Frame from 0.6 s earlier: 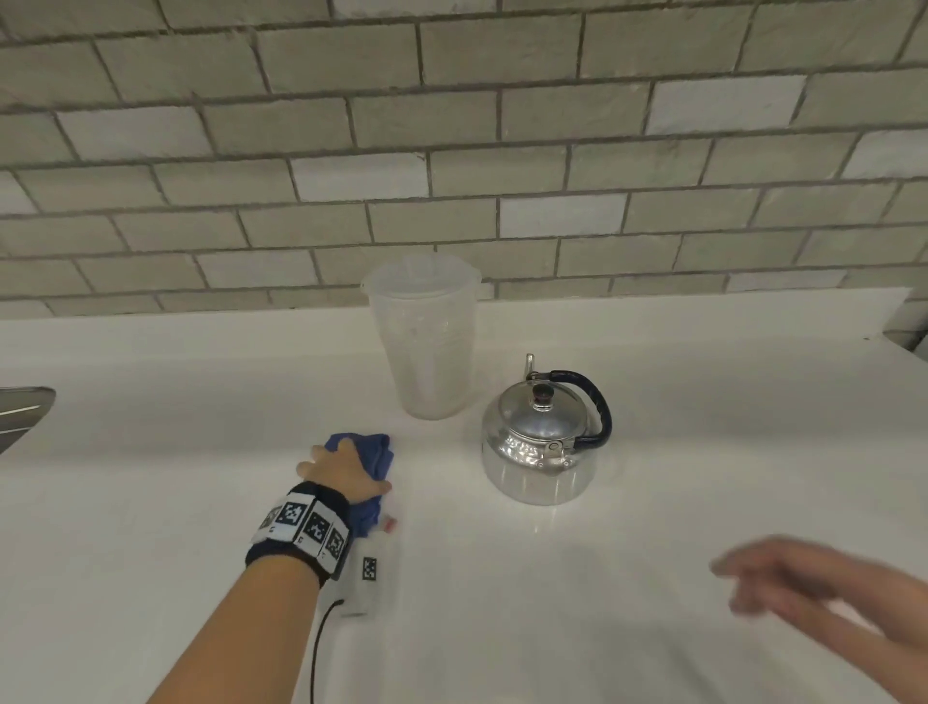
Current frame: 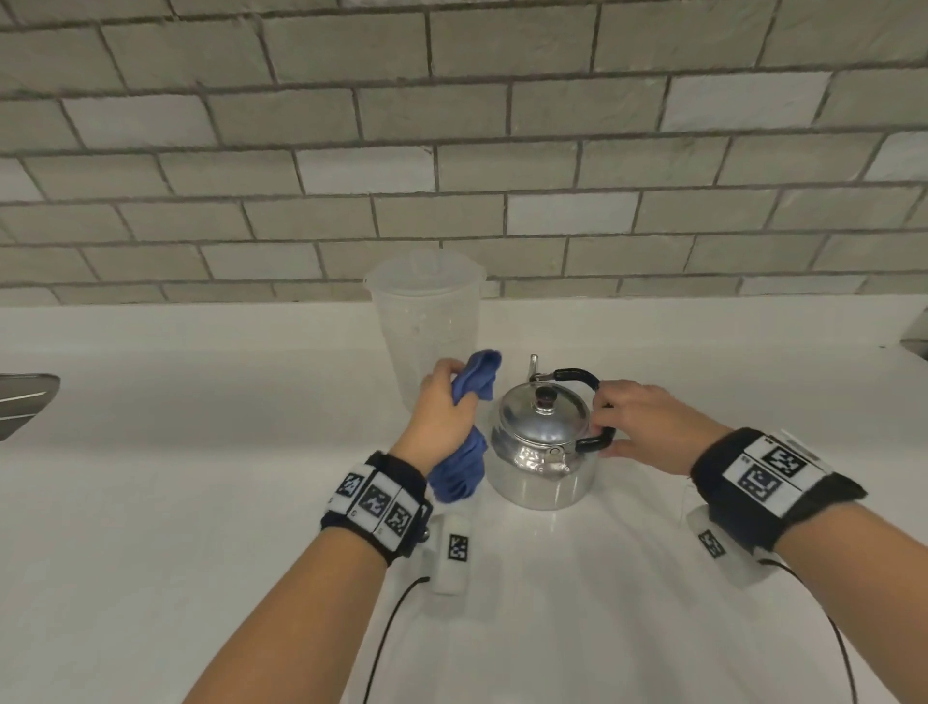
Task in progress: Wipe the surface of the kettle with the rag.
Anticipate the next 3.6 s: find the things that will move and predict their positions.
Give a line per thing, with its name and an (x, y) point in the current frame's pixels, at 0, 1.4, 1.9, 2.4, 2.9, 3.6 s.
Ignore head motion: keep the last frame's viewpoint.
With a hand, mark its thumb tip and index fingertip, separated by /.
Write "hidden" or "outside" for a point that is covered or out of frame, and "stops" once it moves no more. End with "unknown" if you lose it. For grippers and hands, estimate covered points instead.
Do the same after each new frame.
blue rag: (464, 433) (462, 461) (465, 465) (448, 456) (444, 463) (440, 449)
steel kettle with black handle: (542, 446) (519, 471) (519, 462) (512, 466) (508, 467) (516, 454)
left hand: (467, 392)/(470, 379) (468, 445)/(469, 434) (502, 456)/(484, 419) (458, 414)/(474, 413) (441, 427)/(467, 430) (452, 414)/(451, 424)
right hand: (592, 453)/(589, 436) (465, 376)/(469, 376) (507, 359)/(481, 352) (535, 385)/(524, 391) (496, 454)/(504, 393) (469, 380)/(504, 367)

